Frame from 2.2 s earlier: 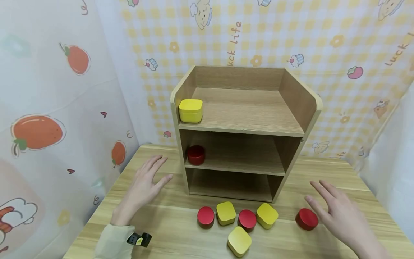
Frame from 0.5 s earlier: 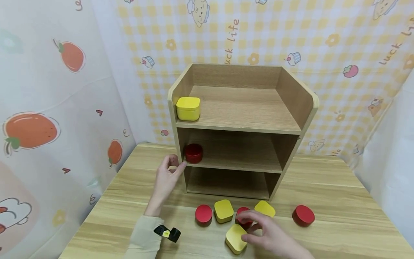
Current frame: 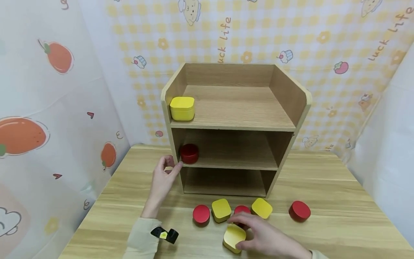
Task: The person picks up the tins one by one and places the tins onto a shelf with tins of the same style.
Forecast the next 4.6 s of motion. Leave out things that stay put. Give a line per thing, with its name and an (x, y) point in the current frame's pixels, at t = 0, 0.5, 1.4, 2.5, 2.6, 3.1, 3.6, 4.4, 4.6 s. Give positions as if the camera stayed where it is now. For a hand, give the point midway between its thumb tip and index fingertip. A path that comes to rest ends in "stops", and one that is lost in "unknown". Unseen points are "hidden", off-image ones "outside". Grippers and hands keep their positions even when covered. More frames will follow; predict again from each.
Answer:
yellow square tin: (234, 238) (233, 244) (235, 240) (227, 193) (226, 187) (226, 158) (220, 126) (216, 108) (215, 109)
right hand: (229, 237) (227, 246) (230, 242) (225, 193) (224, 188) (222, 160) (216, 127) (211, 108) (211, 107)

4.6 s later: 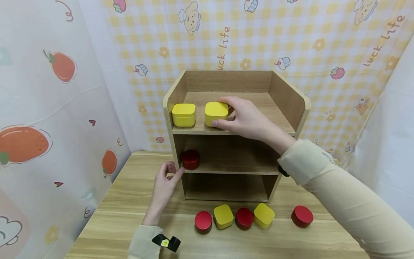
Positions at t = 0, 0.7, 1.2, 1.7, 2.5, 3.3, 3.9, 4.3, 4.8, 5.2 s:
right hand: (212, 112) (212, 112) (207, 105) (208, 99) (213, 147) (229, 179) (252, 200) (258, 210) (261, 215) (262, 217)

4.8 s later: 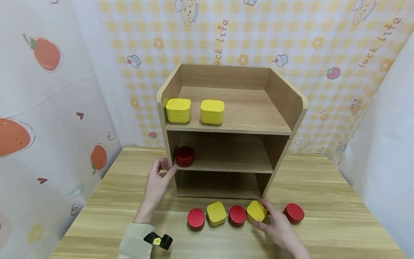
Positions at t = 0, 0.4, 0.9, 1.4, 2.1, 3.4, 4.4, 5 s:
yellow square tin: (256, 212) (256, 213) (258, 212) (263, 200) (265, 167) (249, 116) (245, 114) (245, 114)
right hand: (255, 213) (255, 214) (256, 214) (260, 202) (263, 168) (245, 114) (242, 109) (241, 109)

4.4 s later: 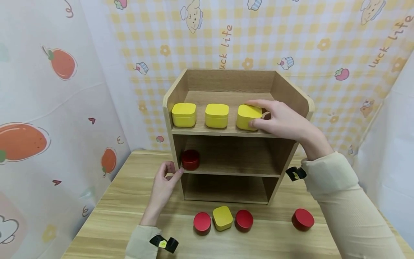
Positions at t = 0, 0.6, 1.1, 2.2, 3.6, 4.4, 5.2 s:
right hand: (246, 112) (245, 112) (250, 109) (273, 156) (220, 208) (217, 218) (220, 220)

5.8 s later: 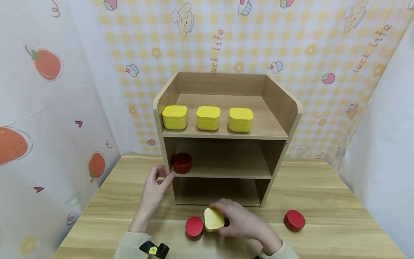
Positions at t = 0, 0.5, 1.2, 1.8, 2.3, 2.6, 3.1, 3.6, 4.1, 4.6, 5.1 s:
yellow square tin: (214, 219) (220, 213) (237, 201) (262, 172) (275, 138) (277, 131) (277, 124) stops
right hand: (211, 220) (217, 216) (235, 203) (261, 174) (273, 139) (274, 132) (275, 124) (273, 121) (275, 120) (284, 123) (289, 139)

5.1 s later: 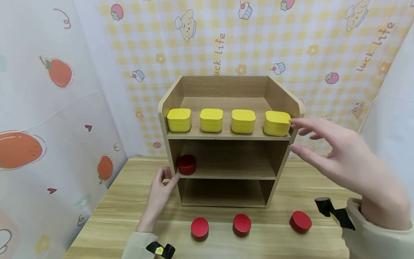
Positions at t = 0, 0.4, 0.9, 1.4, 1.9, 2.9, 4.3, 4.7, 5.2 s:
red round tin: (200, 229) (200, 229) (200, 229) (200, 229) (200, 229) (199, 228) (189, 228) (190, 220) (199, 205)
right hand: (291, 138) (269, 167) (244, 183) (220, 196) (201, 209) (191, 232) (185, 235) (184, 226) (192, 210)

